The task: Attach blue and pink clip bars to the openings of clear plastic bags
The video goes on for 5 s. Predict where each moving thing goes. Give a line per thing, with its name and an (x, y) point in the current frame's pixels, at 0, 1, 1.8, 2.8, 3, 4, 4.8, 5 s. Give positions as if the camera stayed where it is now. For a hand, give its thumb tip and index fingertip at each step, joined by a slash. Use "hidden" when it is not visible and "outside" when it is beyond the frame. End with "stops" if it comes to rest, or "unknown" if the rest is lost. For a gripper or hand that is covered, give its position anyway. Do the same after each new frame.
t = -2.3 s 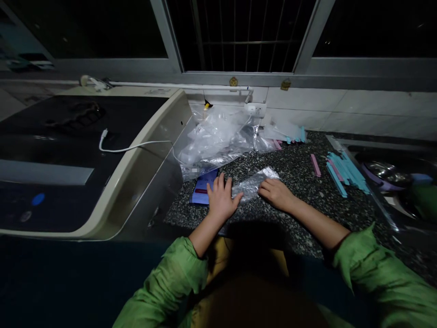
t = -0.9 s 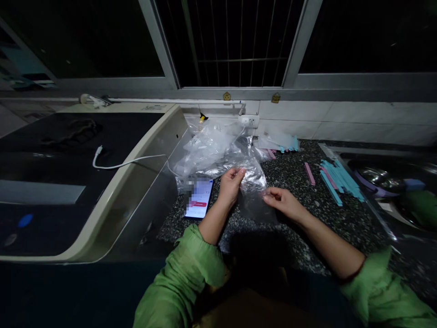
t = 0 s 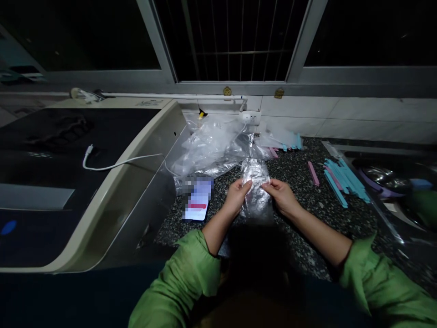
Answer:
clear plastic bag: (257, 191) (265, 201) (267, 206) (260, 205) (261, 200) (252, 196) (257, 195) (257, 195)
left hand: (255, 180)/(253, 183) (264, 188)/(263, 191) (262, 185)/(260, 193) (249, 180)/(243, 184) (248, 180)/(241, 185) (232, 180)/(227, 185) (244, 185)/(239, 190) (242, 185)/(238, 188)
right hand: (261, 184)/(262, 187) (268, 183)/(270, 185) (265, 185)/(266, 188) (282, 185)/(278, 186) (280, 184)/(279, 184) (267, 203)/(272, 205) (280, 188)/(276, 190) (276, 193)/(278, 193)

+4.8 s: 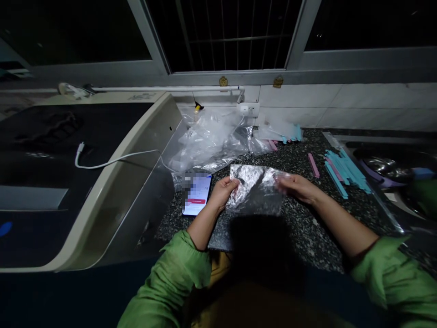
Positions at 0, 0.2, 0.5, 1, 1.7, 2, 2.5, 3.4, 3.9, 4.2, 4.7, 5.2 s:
clear plastic bag: (256, 189) (256, 189) (257, 188) (261, 190) (261, 196) (267, 199) (259, 195) (260, 205) (252, 205) (250, 206) (248, 199) (241, 199)
left hand: (242, 179)/(238, 184) (240, 180)/(237, 182) (240, 181)/(237, 182) (242, 185)/(238, 182) (233, 185)/(235, 187) (235, 187)/(238, 191) (234, 177)/(238, 175) (245, 184)/(240, 187) (244, 183)/(241, 186) (249, 187)/(248, 185) (249, 185)/(245, 188) (242, 184)/(238, 186)
right hand: (278, 181)/(275, 183) (275, 186)/(277, 186) (274, 186)/(278, 185) (279, 186)/(283, 185) (283, 193)/(283, 196) (285, 178)/(279, 175) (268, 195)/(273, 197) (264, 205)/(266, 203) (252, 185)/(256, 187) (255, 183)/(260, 186) (303, 163)/(308, 160) (310, 165)/(316, 167)

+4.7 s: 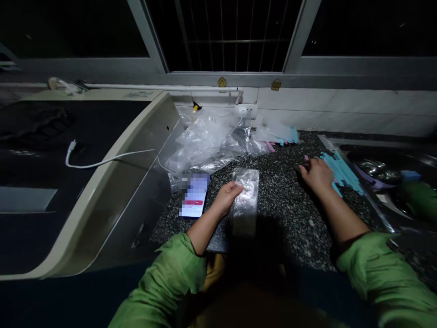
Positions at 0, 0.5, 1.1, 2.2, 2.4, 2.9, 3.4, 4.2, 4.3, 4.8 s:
clear plastic bag: (246, 200) (239, 200) (240, 207) stops
pink clip bar: (308, 161) (307, 165) (250, 180) (240, 188) (237, 188) (239, 187) (241, 189) (238, 188) stops
left hand: (247, 187)/(243, 190) (240, 185)/(237, 187) (243, 190)/(242, 190) (246, 186)/(246, 191) (245, 186)/(245, 192) (244, 190)/(242, 188) (236, 178)/(237, 188) stops
right hand: (299, 164)/(304, 162) (306, 167)/(312, 169) (263, 186)/(262, 183) (252, 192)/(254, 190) (247, 192)/(249, 187) (251, 191)/(251, 188) (252, 192)/(251, 190) (250, 189)/(246, 186) stops

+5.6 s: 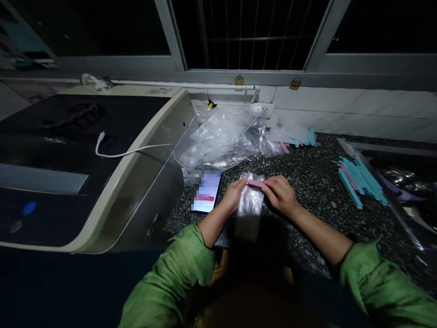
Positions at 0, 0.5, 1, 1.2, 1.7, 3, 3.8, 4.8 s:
clear plastic bag: (250, 207) (250, 207) (249, 206) (248, 204) (236, 198) (241, 199) (242, 203) (247, 204)
pink clip bar: (258, 184) (259, 183) (262, 183) (263, 182) (259, 179) (272, 182) (275, 189) (278, 191)
left hand: (249, 176)/(249, 184) (249, 175)/(249, 184) (248, 175)/(248, 185) (246, 174)/(246, 185) (231, 169)/(231, 182) (233, 171)/(237, 180) (238, 171)/(240, 184) (246, 176)/(247, 183)
right hand: (264, 188)/(260, 185) (265, 187)/(263, 184) (271, 185)/(268, 181) (272, 184)/(269, 180) (269, 179)/(267, 177) (287, 183)/(285, 179) (290, 191)/(291, 187) (275, 193)/(275, 192)

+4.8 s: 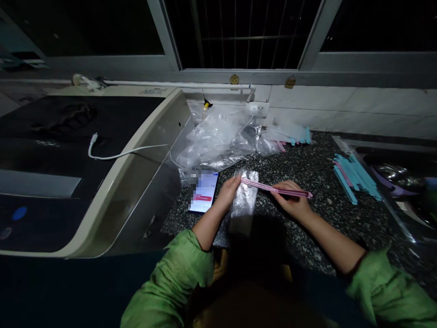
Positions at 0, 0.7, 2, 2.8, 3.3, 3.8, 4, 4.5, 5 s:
clear plastic bag: (244, 203) (250, 208) (248, 208) (246, 205) (246, 206) (248, 208) (248, 209) stops
pink clip bar: (274, 190) (280, 183) (271, 191) (265, 187) (265, 188) (268, 190) (269, 191) (269, 188) (263, 188)
left hand: (243, 175)/(244, 182) (257, 192)/(254, 188) (255, 188)/(254, 190) (251, 182)/(249, 186) (252, 184)/(250, 187) (255, 185)/(251, 190) (256, 186)/(253, 190) (258, 188)/(258, 192) (262, 190)/(260, 195)
right hand: (271, 191)/(272, 190) (277, 183)/(277, 183) (268, 192)/(269, 192) (275, 191)/(278, 189) (279, 188)/(279, 186) (278, 190)/(277, 190) (275, 191)/(277, 189) (270, 192)/(271, 190) (267, 194)/(266, 192)

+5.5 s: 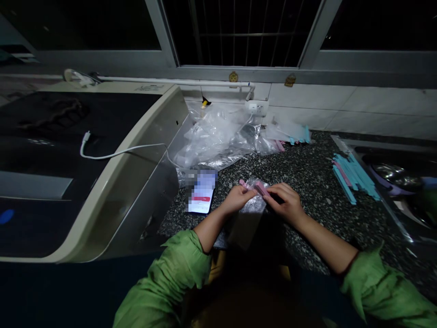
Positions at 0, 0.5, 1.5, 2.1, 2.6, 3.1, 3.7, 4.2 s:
left hand: (263, 191)/(259, 198) (264, 194)/(261, 197) (261, 193)/(257, 195) (261, 190)/(255, 194) (259, 187)/(253, 193) (257, 188)/(251, 193) (253, 187)/(249, 190) (252, 186)/(248, 191)
right hand: (264, 195)/(263, 193) (263, 195)/(262, 193) (263, 196)/(261, 195) (262, 196)/(262, 195) (260, 198)/(261, 192) (264, 200)/(261, 196) (261, 203)/(263, 203) (262, 203)/(262, 204)

